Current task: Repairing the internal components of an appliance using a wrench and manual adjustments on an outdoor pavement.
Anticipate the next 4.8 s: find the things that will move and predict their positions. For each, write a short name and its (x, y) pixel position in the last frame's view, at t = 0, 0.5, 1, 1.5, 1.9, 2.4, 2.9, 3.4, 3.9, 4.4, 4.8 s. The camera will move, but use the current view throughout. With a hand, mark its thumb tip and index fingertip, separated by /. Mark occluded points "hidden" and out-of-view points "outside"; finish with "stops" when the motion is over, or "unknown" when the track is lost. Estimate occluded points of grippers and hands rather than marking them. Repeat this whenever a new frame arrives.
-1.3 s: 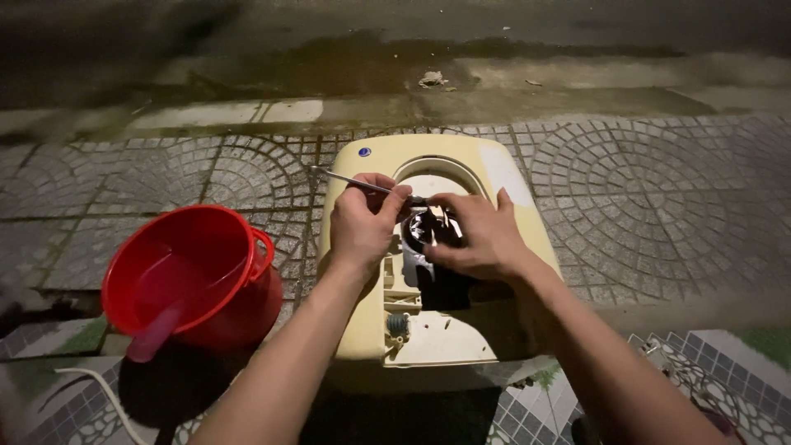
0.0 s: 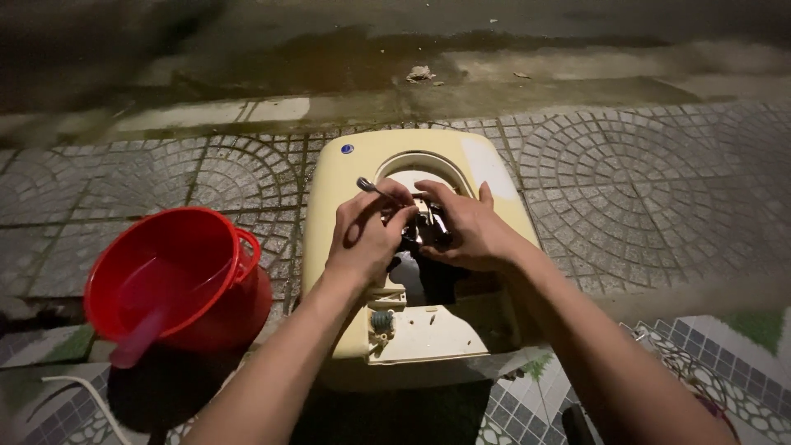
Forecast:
silver metal wrench: (387, 198) (406, 221) (394, 213) (385, 189) (389, 197) (392, 194) (366, 187) (423, 237) (434, 287) (425, 300) (425, 300)
left hand: (413, 206)/(408, 203) (423, 220)/(426, 217) (417, 219)/(418, 212) (404, 210)/(412, 203) (410, 213)/(412, 206) (410, 216)/(417, 202) (390, 196)/(389, 188) (427, 259)/(427, 251) (431, 300)/(428, 283) (386, 210)/(401, 218) (346, 188)/(373, 202)
right hand: (424, 251)/(418, 185) (429, 253)/(419, 187) (420, 251)/(420, 180) (419, 251)/(418, 185) (418, 251)/(417, 186) (422, 245)/(427, 178) (618, 324)/(613, 321) (662, 440)/(665, 437) (605, 444)/(607, 444) outside outside

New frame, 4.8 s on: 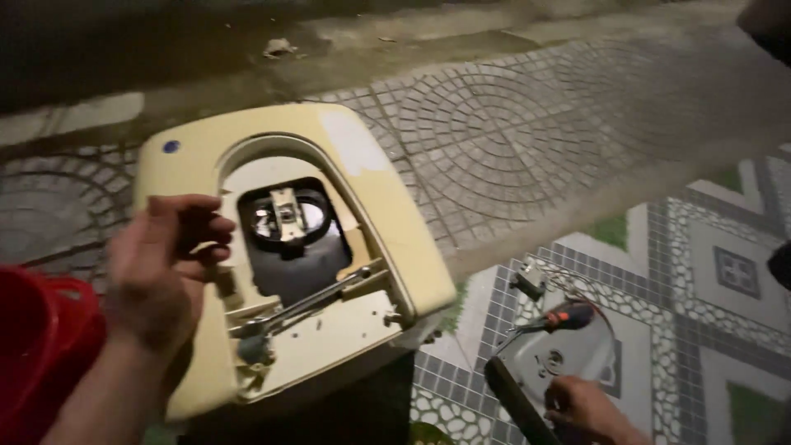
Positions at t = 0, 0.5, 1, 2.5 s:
left hand: (157, 197)/(211, 206) (154, 197)/(207, 212) (164, 193)/(215, 210) (306, 241)/(279, 194)
right hand: (549, 415)/(550, 405) (531, 389)/(531, 388) (544, 334)/(544, 329) (500, 307)/(509, 283)

